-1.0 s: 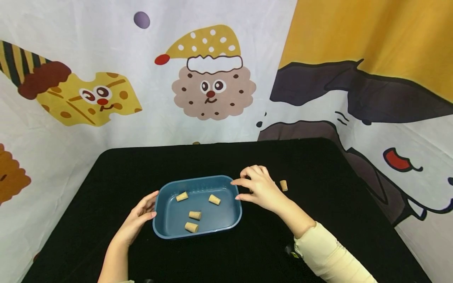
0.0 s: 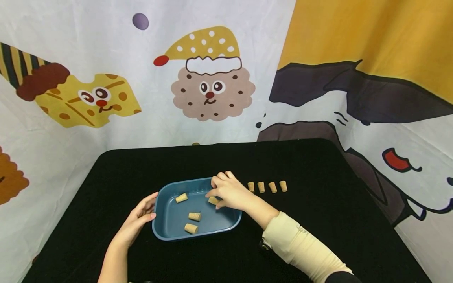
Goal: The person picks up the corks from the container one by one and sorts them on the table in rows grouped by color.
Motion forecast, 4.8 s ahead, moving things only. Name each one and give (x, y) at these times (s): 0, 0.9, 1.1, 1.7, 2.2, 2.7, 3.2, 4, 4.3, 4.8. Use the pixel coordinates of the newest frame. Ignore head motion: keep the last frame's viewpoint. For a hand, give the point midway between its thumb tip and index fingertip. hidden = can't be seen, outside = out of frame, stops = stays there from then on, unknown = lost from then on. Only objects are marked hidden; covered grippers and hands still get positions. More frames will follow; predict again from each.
light tan cork: (214, 201) (214, 202) (213, 201) (211, 195) (222, 191) (246, 192) (255, 198) (255, 204) stops
right hand: (211, 204) (211, 205) (211, 204) (209, 199) (220, 194) (244, 196) (256, 201) (254, 206) (255, 203) (242, 200)

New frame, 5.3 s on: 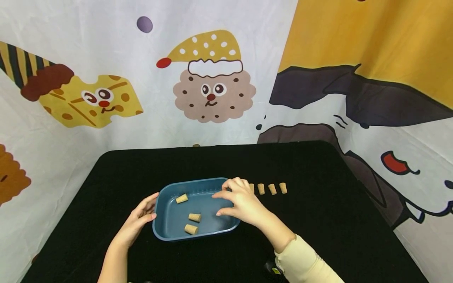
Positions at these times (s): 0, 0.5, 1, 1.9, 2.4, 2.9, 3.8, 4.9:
light tan cork: (191, 230) (191, 230) (191, 230) (190, 231) (192, 229) (195, 221) (224, 198) (263, 200)
right hand: (216, 207) (196, 219) (191, 225) (188, 233) (192, 231) (198, 221) (228, 203) (266, 206)

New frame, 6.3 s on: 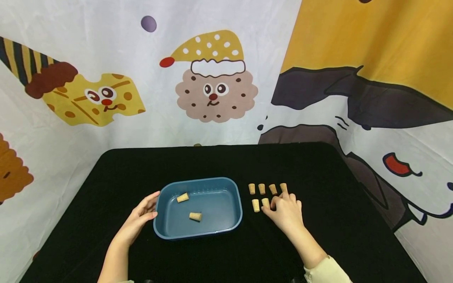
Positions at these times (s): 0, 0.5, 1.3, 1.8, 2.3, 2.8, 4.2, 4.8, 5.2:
light tan cork: (195, 216) (195, 216) (195, 216) (195, 216) (195, 216) (196, 219) (194, 213) (213, 201) (232, 197)
right hand: (269, 211) (260, 199) (213, 200) (199, 208) (196, 214) (194, 220) (197, 214) (216, 205) (234, 202)

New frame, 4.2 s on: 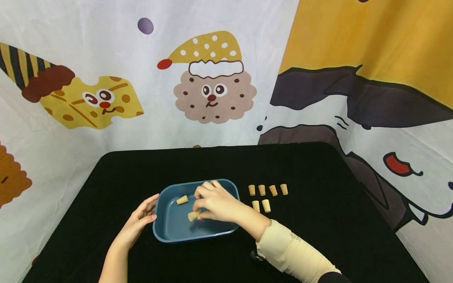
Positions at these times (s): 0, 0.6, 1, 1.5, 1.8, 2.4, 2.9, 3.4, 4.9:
light tan cork: (194, 215) (212, 204) (231, 199) (257, 196) (270, 197) (278, 202) stops
right hand: (197, 217) (215, 208) (233, 204) (259, 201) (273, 202) (280, 205) (280, 208) (280, 209) (208, 194)

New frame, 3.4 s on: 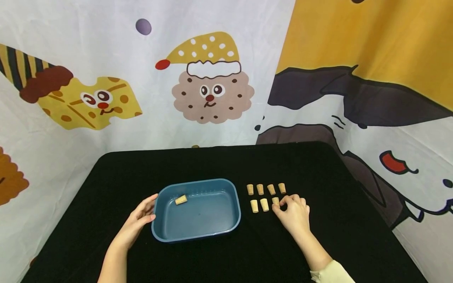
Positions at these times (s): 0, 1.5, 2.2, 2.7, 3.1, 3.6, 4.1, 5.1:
right hand: (278, 208) (206, 193) (181, 200) (179, 200) (179, 202) (181, 199) (181, 201) (178, 205)

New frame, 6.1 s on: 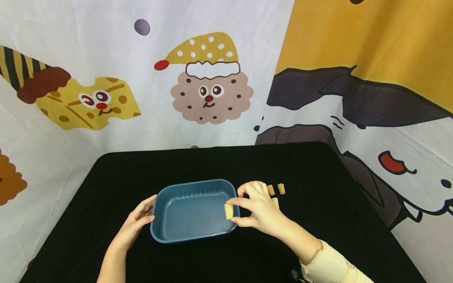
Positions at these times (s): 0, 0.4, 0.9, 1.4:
light tan cork: (229, 211) (253, 209) (280, 205) (287, 204)
right hand: (231, 213) (256, 211) (282, 207) (290, 206)

